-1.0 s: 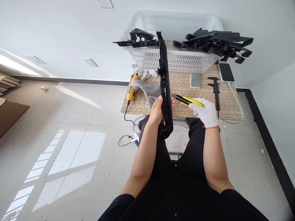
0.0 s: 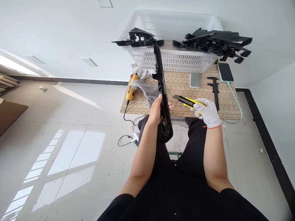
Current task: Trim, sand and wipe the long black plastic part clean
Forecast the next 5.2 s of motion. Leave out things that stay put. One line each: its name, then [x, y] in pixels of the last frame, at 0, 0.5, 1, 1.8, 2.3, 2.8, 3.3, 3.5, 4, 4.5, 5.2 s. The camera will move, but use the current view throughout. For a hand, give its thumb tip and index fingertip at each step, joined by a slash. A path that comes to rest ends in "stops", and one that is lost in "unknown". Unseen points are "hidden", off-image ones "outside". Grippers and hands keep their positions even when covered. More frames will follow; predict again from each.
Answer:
long black plastic part: [163, 92] [162, 95] [163, 94] [166, 98] stops
yellow and black utility knife: [189, 102] [189, 103] [187, 108] [187, 103] [185, 106] [182, 109] [183, 108] [183, 109] [186, 106] [189, 104] [189, 103]
right hand: [191, 105]/[192, 103] [192, 106]/[192, 104] [190, 110]/[190, 107] [187, 108]/[188, 104] [187, 109]/[188, 103] [186, 110]/[187, 104] [185, 112]/[186, 104] [185, 110]/[186, 103] stops

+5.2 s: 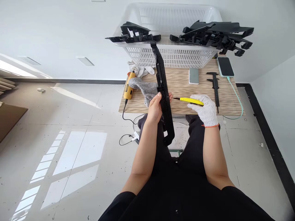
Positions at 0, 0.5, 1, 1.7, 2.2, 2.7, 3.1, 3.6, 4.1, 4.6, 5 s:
long black plastic part: [165, 96] [165, 95] [165, 98] [164, 101] [164, 101] [166, 117] [166, 116] [166, 118] stops
yellow and black utility knife: [188, 100] [188, 98] [188, 97] [189, 98] [189, 97] [190, 98] [184, 110] [184, 109] stops
right hand: [186, 106]/[187, 99] [188, 103]/[191, 96] [189, 103]/[192, 96] [190, 104]/[193, 96] [190, 104]/[192, 97] [191, 104]/[193, 96] [186, 113]/[187, 106] [185, 111]/[186, 105] stops

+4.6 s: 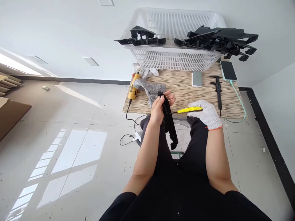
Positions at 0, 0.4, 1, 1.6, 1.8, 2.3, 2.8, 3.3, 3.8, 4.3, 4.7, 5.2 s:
long black plastic part: [169, 120] [169, 121] [169, 122] [169, 126] [170, 127] [169, 127] [169, 126] [169, 127] [169, 127] [169, 128] [169, 125] [178, 127]
left hand: [163, 95]/[168, 93] [164, 95]/[169, 93] [165, 95]/[170, 93] [165, 95]/[170, 94] [165, 95]/[170, 94] [166, 95]/[171, 95] [167, 95]/[172, 95] [166, 96]/[172, 95] [167, 96]/[172, 95] [167, 96]/[172, 95] [167, 96]/[172, 95] [167, 96]/[171, 100]

